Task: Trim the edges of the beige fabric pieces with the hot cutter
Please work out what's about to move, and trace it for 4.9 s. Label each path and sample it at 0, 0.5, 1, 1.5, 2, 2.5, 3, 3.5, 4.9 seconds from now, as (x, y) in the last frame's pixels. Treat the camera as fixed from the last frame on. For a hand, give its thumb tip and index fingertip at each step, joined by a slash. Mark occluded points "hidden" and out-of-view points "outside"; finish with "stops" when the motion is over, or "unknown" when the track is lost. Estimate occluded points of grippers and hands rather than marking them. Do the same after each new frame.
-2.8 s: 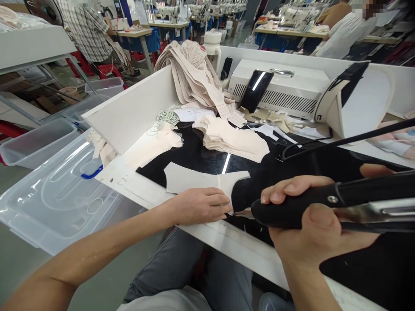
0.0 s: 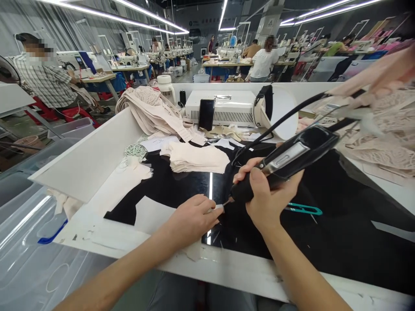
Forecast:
black hot cutter: (285, 162) (279, 162) (278, 160) (285, 166) (289, 169) (288, 168) (290, 165) (268, 162) (284, 170)
left hand: (217, 216)/(219, 213) (216, 215)/(219, 209) (215, 216)/(219, 208) (216, 216)/(220, 208) (207, 215)/(209, 217) (211, 214)/(212, 213) (210, 214)/(212, 213) stops
right hand: (245, 165)/(269, 165) (238, 168)/(265, 166) (237, 167)/(264, 165) (241, 169)/(268, 168) (247, 173)/(274, 168) (245, 171)/(278, 161) (246, 167)/(279, 161) (231, 167)/(258, 160) (243, 171)/(274, 164)

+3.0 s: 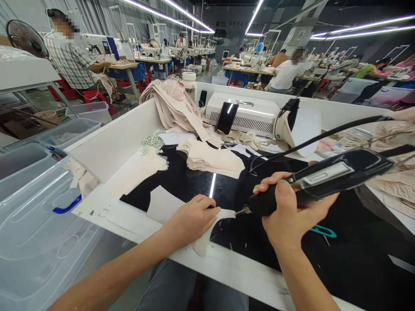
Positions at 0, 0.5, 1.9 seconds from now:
black hot cutter: (319, 181) (295, 174) (311, 184)
right hand: (270, 175)/(305, 175) (254, 172)/(281, 170) (266, 178)/(298, 176)

